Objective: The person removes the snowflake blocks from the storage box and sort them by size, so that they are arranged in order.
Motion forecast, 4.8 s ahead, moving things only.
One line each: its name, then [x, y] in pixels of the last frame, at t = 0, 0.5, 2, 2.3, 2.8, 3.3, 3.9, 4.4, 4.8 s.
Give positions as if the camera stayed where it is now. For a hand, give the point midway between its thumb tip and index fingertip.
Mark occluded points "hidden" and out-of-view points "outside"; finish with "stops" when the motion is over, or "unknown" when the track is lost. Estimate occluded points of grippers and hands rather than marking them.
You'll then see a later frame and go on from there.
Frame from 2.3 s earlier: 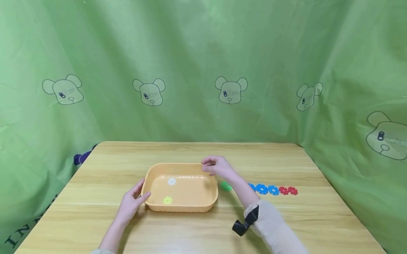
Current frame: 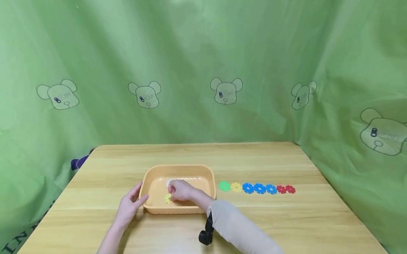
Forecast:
small yellow-green snowflake block: [169, 198] [177, 194] [221, 177] [240, 176] [272, 178] [294, 181] [301, 188] stops
right hand: [181, 196] [189, 190] [233, 173] [252, 174] [283, 176] [304, 179] [312, 185] stops

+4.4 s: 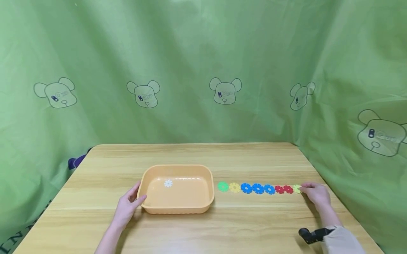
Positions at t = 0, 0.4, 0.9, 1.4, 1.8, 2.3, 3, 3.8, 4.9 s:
right hand: [311, 186] [310, 186] [309, 184] [284, 170] [255, 162] [223, 162] [187, 169] [177, 181] [179, 189]

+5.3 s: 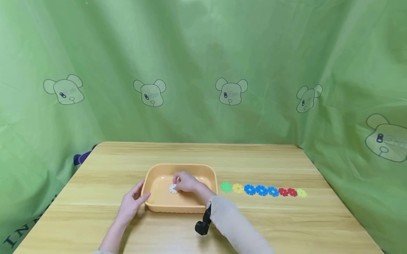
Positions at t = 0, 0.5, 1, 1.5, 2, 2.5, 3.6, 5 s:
small white snowflake block: [174, 188] [183, 183] [212, 176] [254, 180] [282, 189] [305, 189] [312, 192] [312, 193]
right hand: [186, 186] [195, 180] [223, 173] [263, 177] [291, 185] [315, 187] [324, 191] [271, 150]

